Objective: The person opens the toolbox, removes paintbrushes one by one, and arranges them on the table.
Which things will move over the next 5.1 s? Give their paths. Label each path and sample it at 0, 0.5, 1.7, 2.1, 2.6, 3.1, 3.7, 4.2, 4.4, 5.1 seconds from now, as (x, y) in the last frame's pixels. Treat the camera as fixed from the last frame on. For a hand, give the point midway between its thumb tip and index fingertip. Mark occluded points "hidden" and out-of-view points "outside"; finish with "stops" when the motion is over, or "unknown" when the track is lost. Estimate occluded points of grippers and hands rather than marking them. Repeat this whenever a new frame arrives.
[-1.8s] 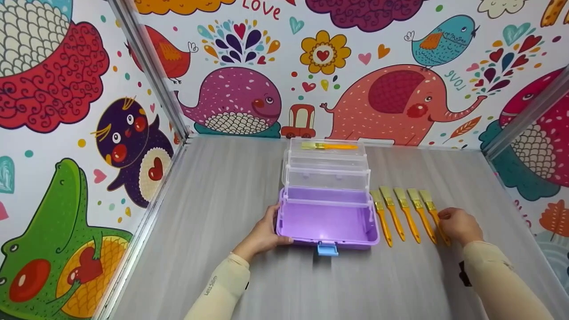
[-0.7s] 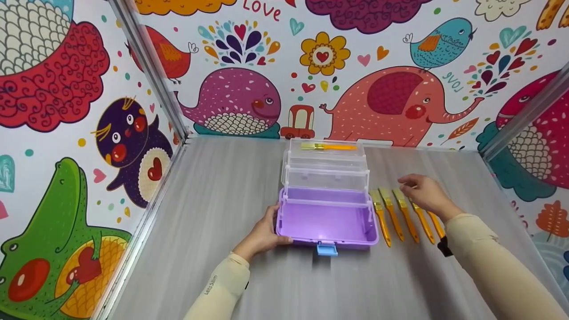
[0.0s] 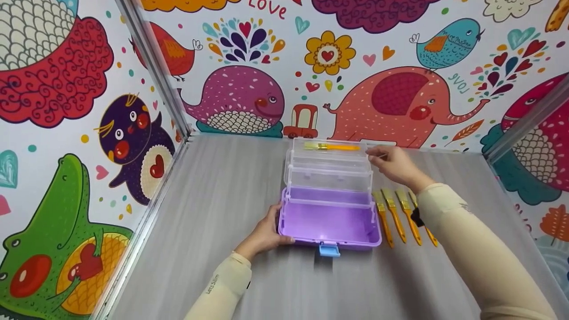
orange-handled paintbrush: (332, 147) (332, 147) (327, 149) (327, 153) (328, 153) (329, 154) (329, 152) (330, 149) (332, 147) (345, 146)
right hand: (367, 160) (341, 143) (334, 150) (333, 152) (335, 155) (335, 157) (335, 158) (338, 156) (340, 155) (353, 154)

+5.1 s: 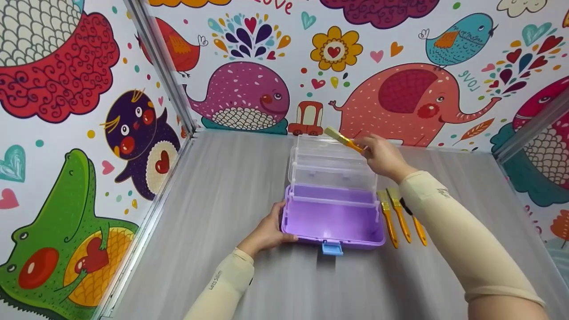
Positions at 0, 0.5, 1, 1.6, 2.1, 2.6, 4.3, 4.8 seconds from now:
orange-handled paintbrush: (350, 144) (364, 157) (385, 171) (409, 186) (426, 196) (436, 202) (457, 217) (456, 218)
right hand: (359, 152) (373, 167) (391, 182) (413, 196) (429, 205) (437, 211) (458, 228) (457, 230)

